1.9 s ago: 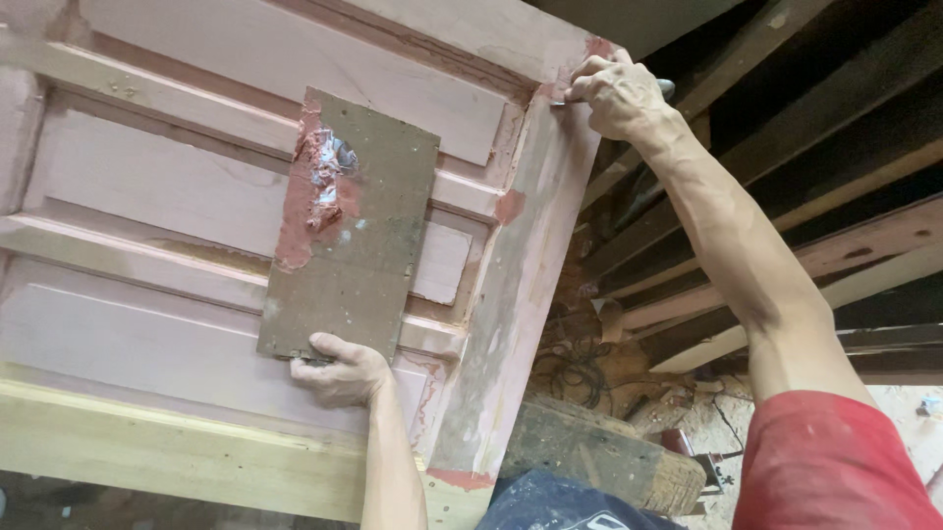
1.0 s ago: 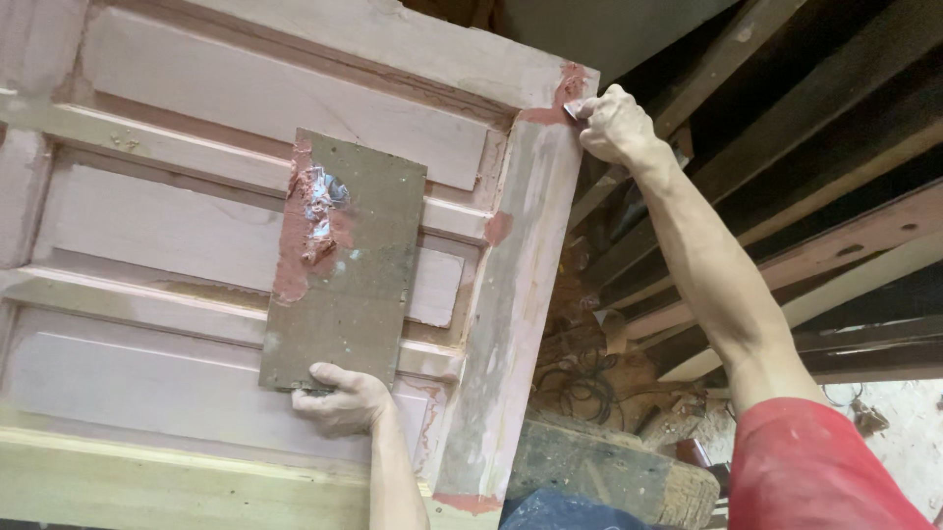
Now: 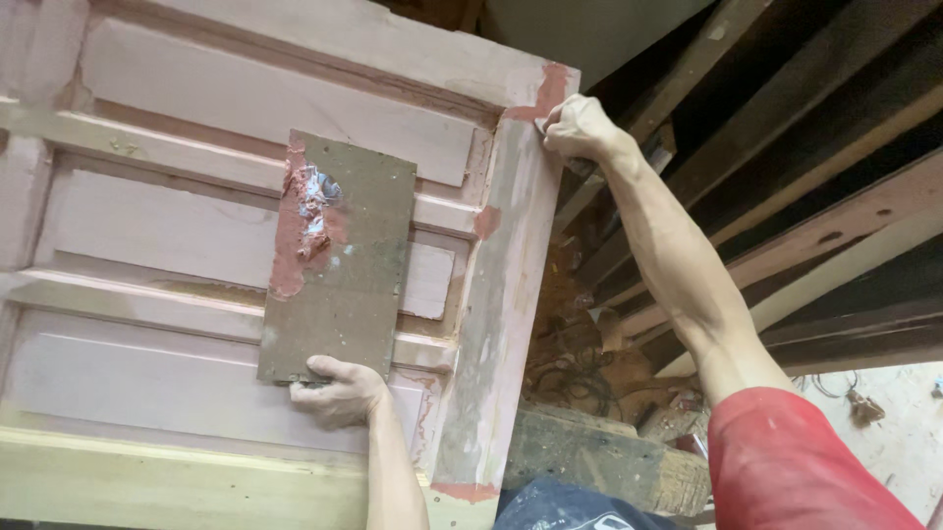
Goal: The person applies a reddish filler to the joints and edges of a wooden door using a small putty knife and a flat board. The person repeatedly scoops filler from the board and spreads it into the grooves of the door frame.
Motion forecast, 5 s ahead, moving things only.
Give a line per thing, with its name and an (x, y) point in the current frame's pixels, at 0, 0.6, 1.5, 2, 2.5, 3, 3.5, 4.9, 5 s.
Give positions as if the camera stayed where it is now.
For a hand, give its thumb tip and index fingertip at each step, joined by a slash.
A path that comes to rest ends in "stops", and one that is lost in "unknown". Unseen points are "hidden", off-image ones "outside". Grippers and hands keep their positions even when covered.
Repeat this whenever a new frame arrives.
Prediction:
flat brown filler board: (339, 265) (335, 268) (331, 289) (399, 441) outside outside outside outside outside
small putty knife: (548, 130) (556, 144) (529, 383) (591, 420) outside outside outside outside outside
left hand: (310, 359)/(302, 380) (308, 358)/(299, 380) (321, 352)/(308, 373) (341, 517)/(357, 482) outside outside outside outside outside
right hand: (551, 140)/(548, 133) (551, 153)/(546, 129) (515, 371)/(510, 357) (588, 416)/(578, 398) outside/(499, 520) outside outside outside outside

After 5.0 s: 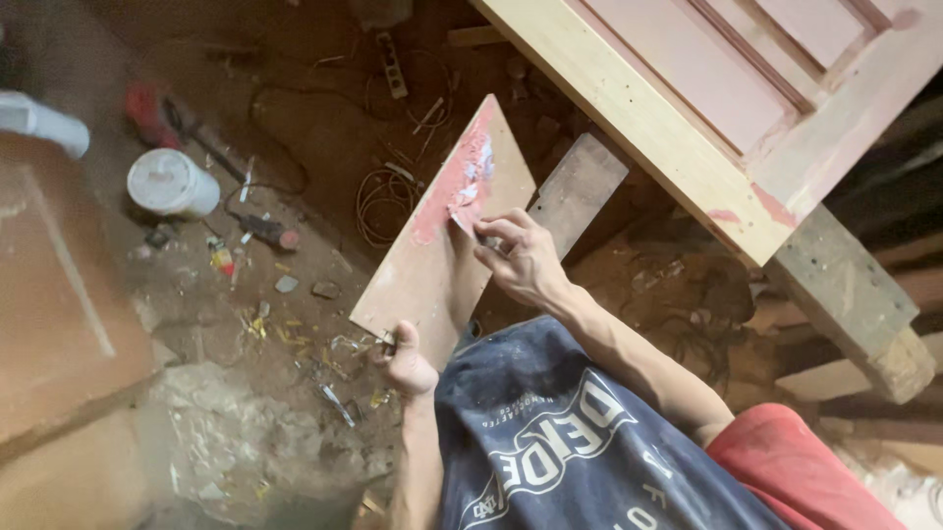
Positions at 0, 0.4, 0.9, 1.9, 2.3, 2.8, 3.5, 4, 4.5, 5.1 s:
flat brown filler board: (448, 240) (400, 161) (475, 58) outside outside outside outside outside outside outside
small putty knife: (479, 233) (426, 198) (530, 73) (532, 13) (611, 64) outside (630, 72) (624, 91) (624, 79) (608, 27)
left hand: (401, 319)/(403, 322) (321, 222)/(325, 209) (377, 42)/(393, 42) outside outside outside outside outside outside outside
right hand: (479, 251)/(479, 227) (439, 214)/(429, 202) (520, 97)/(534, 71) (529, 25)/(540, 17) (604, 56)/(619, 61) outside (622, 71)/(640, 64) (617, 91)/(621, 92) (618, 77)/(623, 83) (598, 34)/(608, 23)

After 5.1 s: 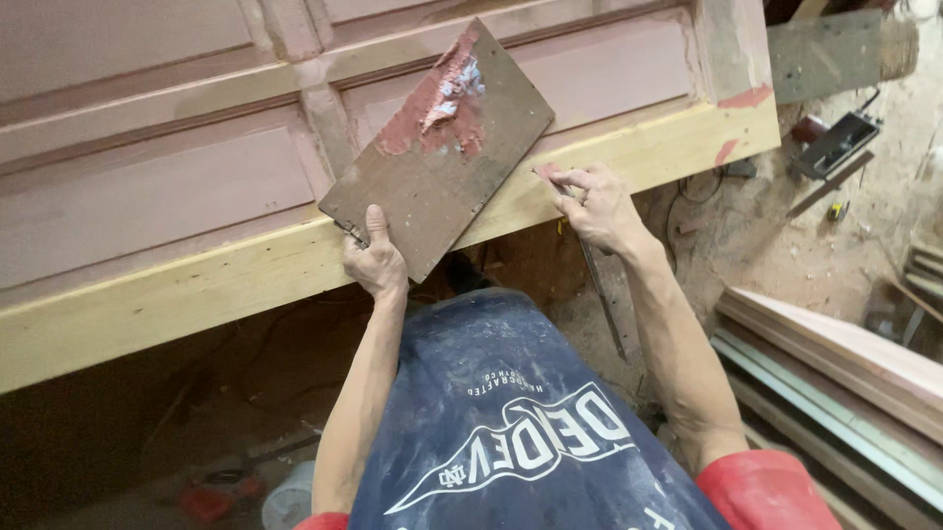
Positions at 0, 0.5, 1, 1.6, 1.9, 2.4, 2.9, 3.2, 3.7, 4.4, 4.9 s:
flat brown filler board: (438, 153) (425, 163) (437, 151) (442, 149) (441, 149) (440, 147) (439, 146) (355, 149) (219, 198) (206, 223) (199, 237)
small putty knife: (560, 185) (488, 98) (608, 191) (596, 183) (599, 182) (567, 215) (528, 229) (481, 253) (403, 263) (418, 278) (381, 282)
left hand: (373, 207)/(373, 219) (378, 206)/(376, 224) (377, 203)/(372, 220) (378, 203)/(375, 224) (379, 203)/(375, 225) (378, 201)/(370, 219) (370, 209)/(367, 213) (264, 223)/(267, 219) (153, 290)/(162, 281) (159, 285)/(180, 290) (160, 286)/(176, 290)
right hand: (563, 202)/(553, 180) (496, 109)/(484, 89) (603, 196)/(603, 176) (595, 183)/(591, 184) (597, 190)/(584, 183) (569, 208)/(559, 198) (520, 245)/(523, 221) (472, 265)/(478, 244) (400, 277)/(393, 260) (428, 303)/(414, 288) (390, 296)/(380, 278)

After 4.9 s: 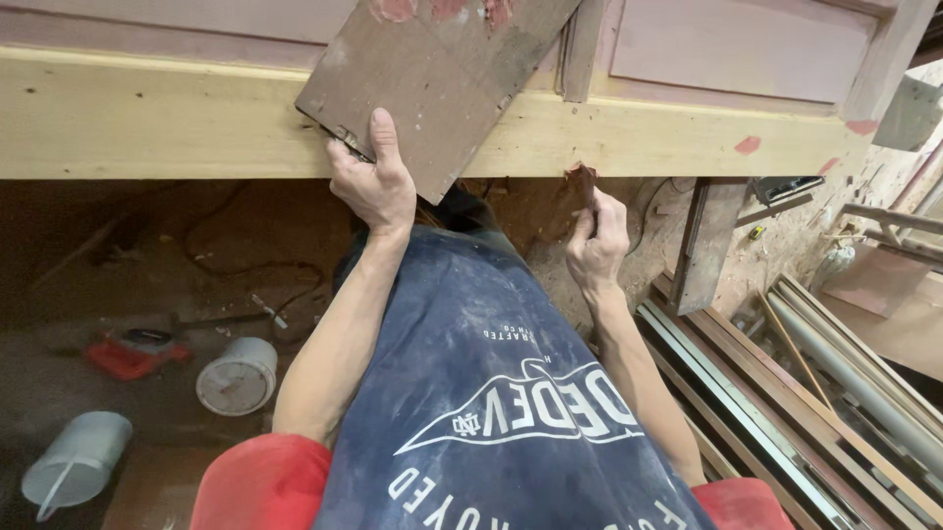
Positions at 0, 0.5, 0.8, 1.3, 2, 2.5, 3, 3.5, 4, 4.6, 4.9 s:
flat brown filler board: (439, 66) (449, 48) (451, 53) (452, 48) (455, 42) (457, 29) (466, 24) (454, 22) (436, 44) (452, 32) (459, 41)
small putty knife: (588, 191) (599, 137) (563, 132) (565, 139) (578, 129) (627, 147) (597, 203) (475, 42) outside (595, 123) (582, 133)
right hand: (590, 209)/(593, 188) (591, 160)/(598, 136) (559, 152)/(568, 116) (574, 153)/(570, 124) (569, 159)/(571, 129) (617, 175)/(613, 146) (594, 212)/(603, 189) (487, 76)/(483, 20) (540, 15)/outside (594, 131)/(587, 106) (579, 161)/(587, 126)

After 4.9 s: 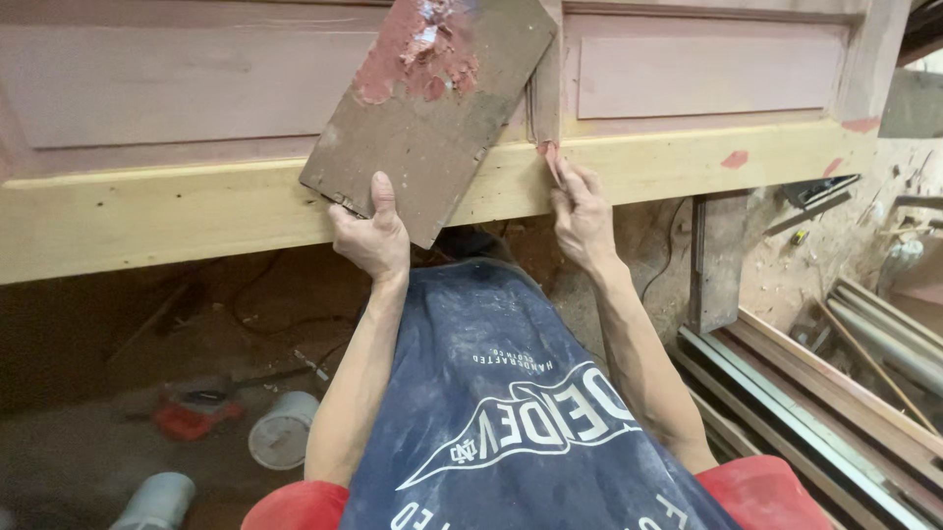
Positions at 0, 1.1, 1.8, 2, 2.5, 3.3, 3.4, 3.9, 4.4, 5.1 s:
flat brown filler board: (430, 107) (429, 109) (430, 109) (429, 107) (432, 106) (429, 112) (429, 114) (429, 115) (433, 103) (470, 120)
small putty knife: (556, 168) (541, 174) (543, 185) (544, 174) (543, 176) (505, 217) (507, 216) (495, 203) (659, 205) (674, 168)
left hand: (384, 175)/(359, 197) (383, 176)/(361, 199) (382, 175)/(359, 197) (383, 175)/(361, 199) (383, 176)/(360, 198) (381, 175)/(359, 194) (381, 175)/(358, 195) (382, 177)/(360, 198) (377, 185)/(363, 179) (428, 213)/(406, 194)
right hand: (557, 193)/(559, 161) (542, 197)/(545, 165) (542, 198)/(547, 166) (546, 195)/(550, 166) (544, 181)/(540, 162) (506, 226)/(500, 201) (503, 234)/(501, 206) (520, 242)/(495, 206) (653, 220)/(650, 190) (672, 176)/(666, 158)

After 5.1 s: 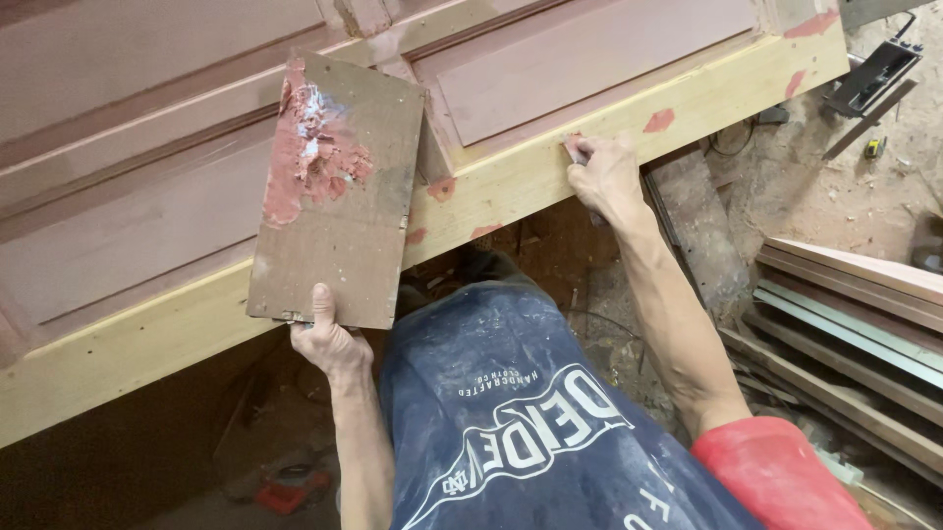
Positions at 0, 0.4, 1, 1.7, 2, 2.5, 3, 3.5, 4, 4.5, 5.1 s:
flat brown filler board: (337, 191) (336, 185) (327, 194) (346, 185) (385, 175) (411, 172) (411, 171) (403, 166) (402, 172) (375, 175) (265, 189)
small putty knife: (579, 156) (569, 158) (575, 166) (565, 182) (542, 188) (476, 163) (516, 166) (565, 159) (566, 158) (523, 205) (477, 246)
left hand: (319, 286)/(305, 273) (305, 281)/(296, 267) (287, 293)/(283, 271) (299, 280)/(296, 257) (335, 263)/(319, 244) (372, 252)/(364, 243) (366, 254)/(358, 246) (356, 241)/(342, 229) (357, 251)/(345, 239) (304, 254)/(296, 235) (241, 287)/(239, 270)
right hand: (577, 165)/(569, 148) (582, 176)/(570, 152) (586, 179)/(572, 152) (564, 170)/(554, 176) (538, 208)/(529, 174) (484, 184)/(482, 155) (524, 184)/(517, 162) (569, 179)/(572, 158) (564, 157)/(567, 161) (529, 215)/(525, 203) (469, 257)/(473, 234)

